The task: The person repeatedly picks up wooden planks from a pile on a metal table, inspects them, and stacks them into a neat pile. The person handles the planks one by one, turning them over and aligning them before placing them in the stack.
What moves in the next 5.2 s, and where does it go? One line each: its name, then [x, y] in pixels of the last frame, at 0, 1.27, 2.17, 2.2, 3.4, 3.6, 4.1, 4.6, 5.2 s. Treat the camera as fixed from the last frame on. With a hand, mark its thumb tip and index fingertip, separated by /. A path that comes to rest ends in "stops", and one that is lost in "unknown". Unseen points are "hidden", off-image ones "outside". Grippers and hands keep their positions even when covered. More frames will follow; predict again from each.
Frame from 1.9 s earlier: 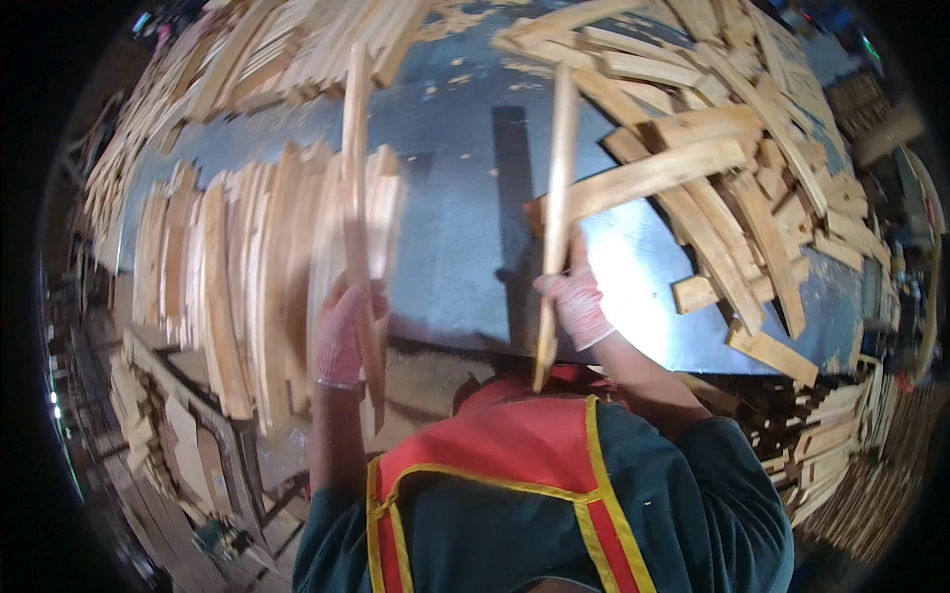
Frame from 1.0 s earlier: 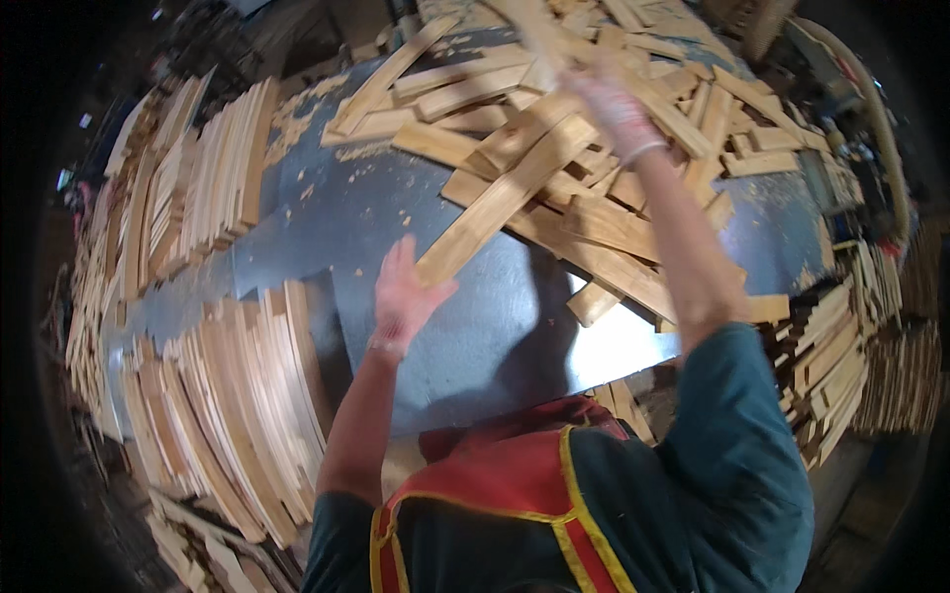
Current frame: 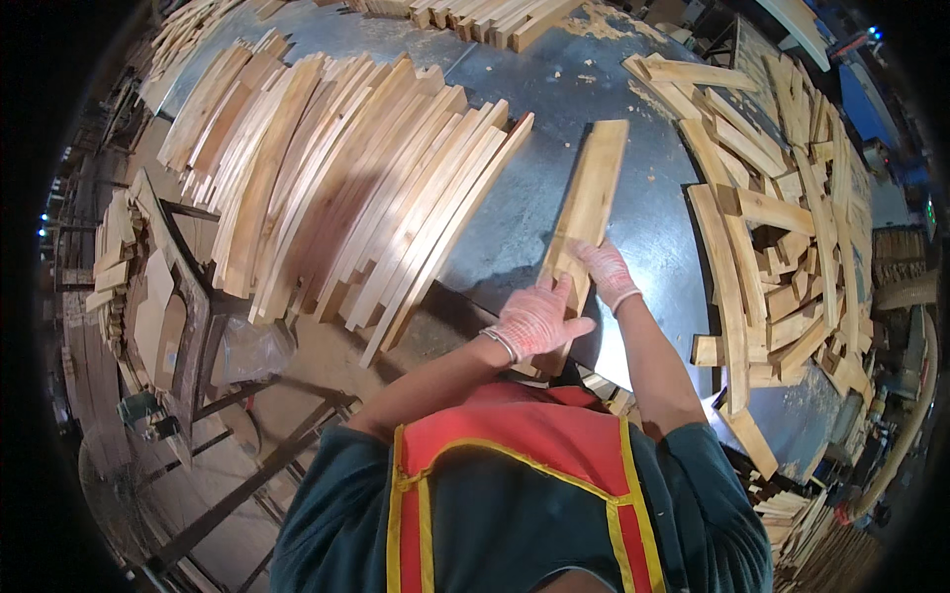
tan wooden plank: [585, 230] [376, 231] hidden hidden hidden hidden hidden hidden hidden
pale wooden plank: [567, 237] [449, 219] hidden hidden hidden hidden hidden hidden hidden
tan wooden plank: [726, 289] [726, 289] [669, 285] [671, 282] [502, 215] [504, 212] [504, 212] [504, 212] hidden
tan wooden plank: hidden hidden [743, 240] [743, 240] [743, 240] [743, 240] [717, 263] [528, 232] [542, 225]
tan wooden plank: hidden hidden [803, 294] [803, 294] [803, 294] [803, 294] [760, 242] [689, 261] [552, 221]
left hand: [577, 316]/[554, 266] [380, 199]/[382, 174] [563, 267]/[567, 215] [582, 277]/[582, 225] [523, 270]/[530, 219] [613, 304]/[625, 247] [628, 302]/[645, 263] [459, 314]/[461, 278] [509, 290]/[506, 248]
right hand: [583, 240]/[585, 233] [537, 280]/[522, 213] [715, 359]/[730, 352] [736, 371]/[747, 372] [753, 411]/[758, 430] [797, 343]/[819, 351] [775, 315]/[796, 277] [683, 285]/[687, 261] [661, 265]/[665, 243]

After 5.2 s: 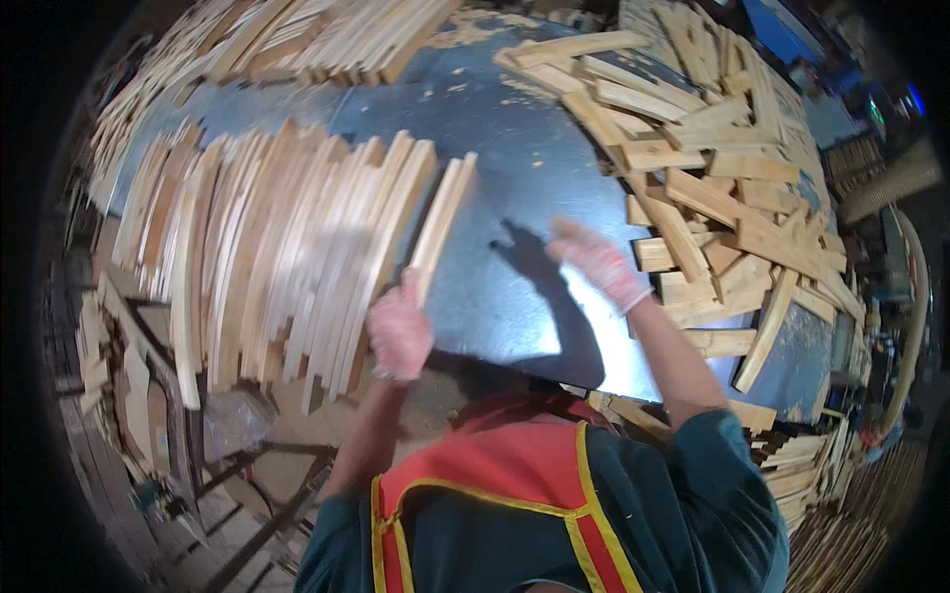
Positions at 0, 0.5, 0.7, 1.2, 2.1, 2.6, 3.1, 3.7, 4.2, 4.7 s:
tan wooden plank: [426, 245] [381, 274] [381, 274] [381, 274] hidden hidden hidden hidden hidden hidden
tan wooden plank: [441, 237] [396, 276] [396, 276] [396, 276] hidden hidden hidden hidden hidden hidden
reddish-tan wooden plank: [779, 249] [684, 201] [661, 160] [568, 269] [354, 256] [308, 286] [149, 283] [200, 279] [208, 274] [260, 259]
pale wooden plank: hidden hidden hidden [598, 255] [442, 248] [393, 276] stops
bunch of long wooden planks: hidden hidden hidden [181, 268] [181, 268] [181, 268] [181, 268] [184, 275] [190, 260] [235, 258]
left hand: [418, 314]/[405, 275] [512, 326]/[500, 277] [528, 330]/[503, 281] [505, 358]/[491, 330] [370, 324]/[372, 314] [348, 318]/[333, 290] [168, 295]/[168, 288] [219, 301]/[197, 275] [226, 297]/[197, 269] [258, 320]/[228, 285]
right hand: [558, 248]/[564, 225] [677, 233]/[680, 181] [667, 184]/[667, 124] [646, 184]/[637, 163] [439, 229]/[458, 230] [466, 313]/[447, 286] [370, 260]/[355, 226] [220, 277]/[252, 261] [233, 276]/[261, 252] [276, 285]/[291, 260]

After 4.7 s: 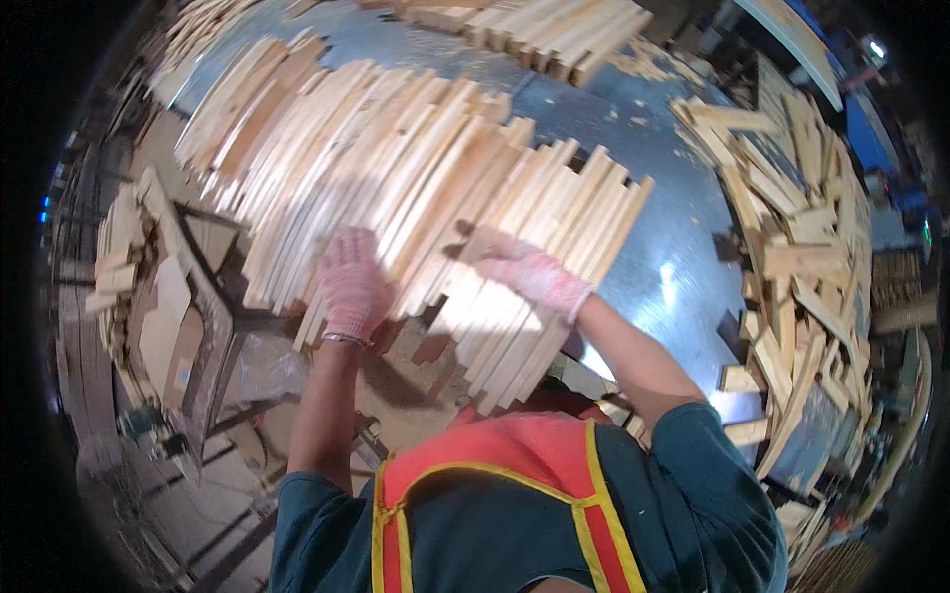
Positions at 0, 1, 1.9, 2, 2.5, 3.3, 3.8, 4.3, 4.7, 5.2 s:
reddish-tan wooden plank: [433, 215] [412, 217] hidden hidden hidden hidden hidden hidden hidden hidden
bunch of long wooden planks: [398, 200] [378, 203] hidden hidden hidden hidden hidden hidden hidden hidden
tan wooden plank: hidden [576, 283] [607, 259] [585, 254] hidden hidden hidden hidden hidden hidden
reddish wooden plank: hidden [666, 277] [666, 277] [666, 277] [666, 277] [693, 248] [606, 300] hidden hidden hidden
yellowish wooden plank: hidden [703, 328] [703, 328] [703, 328] [703, 328] [742, 278] [653, 343] hidden hidden hidden
long pale wooden plank: hidden hidden [767, 266] [767, 266] [748, 248] [772, 305] [627, 292] [602, 301] stops
pale wooden plank: hidden hidden hidden hidden hidden hidden hidden [490, 189] [463, 228] hidden
pale wooden plank: hidden hidden hidden hidden hidden hidden hidden hidden [503, 242] [510, 160]
left hand: [390, 276]/[365, 225] [540, 287]/[525, 273] [599, 262]/[601, 253] [591, 257]/[587, 257] [415, 272]/[399, 230] [631, 320]/[628, 266] [576, 391]/[552, 336] [439, 310]/[428, 273] [486, 292]/[483, 258] [502, 197]/[486, 184]
right hand: [471, 257]/[473, 231] [628, 181]/[622, 159] [631, 321]/[606, 294] [601, 330]/[581, 300] [733, 290]/[757, 265] [771, 307]/[753, 302] [606, 306]/[606, 291] [631, 238]/[641, 207] [560, 141]/[556, 129] [650, 258]/[661, 241]

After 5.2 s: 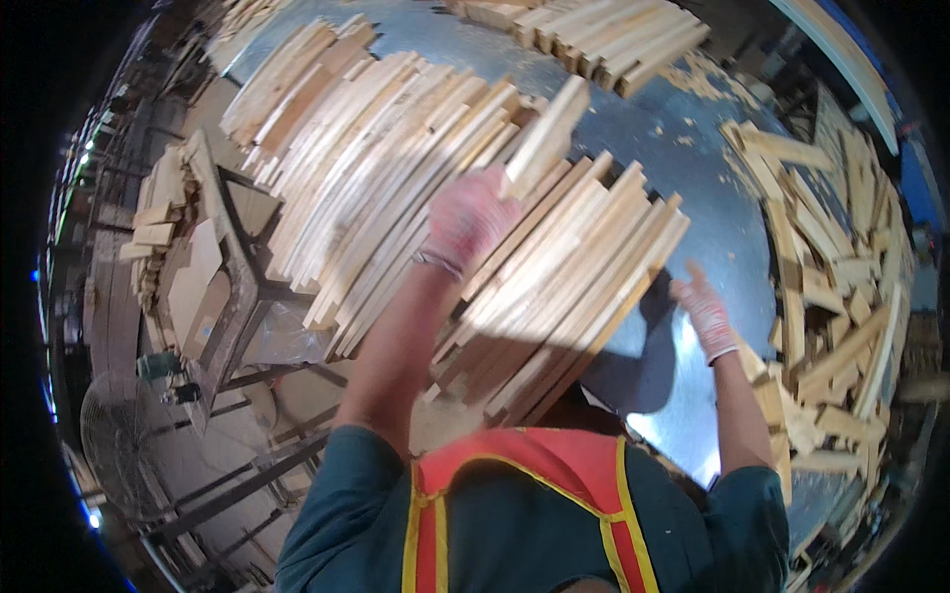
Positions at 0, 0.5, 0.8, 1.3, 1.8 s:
tan wooden plank: [757, 509] [757, 509] [771, 486] [827, 460] [652, 400]
left hand: [511, 208]/[497, 193] [468, 245]/[462, 219] [523, 300]/[547, 256] [703, 450]/[714, 424] [570, 358]/[572, 323]
right hand: [668, 282]/[684, 264] [632, 354]/[655, 328] [758, 461]/[787, 448] [774, 419]/[787, 381] [756, 431]/[773, 414]

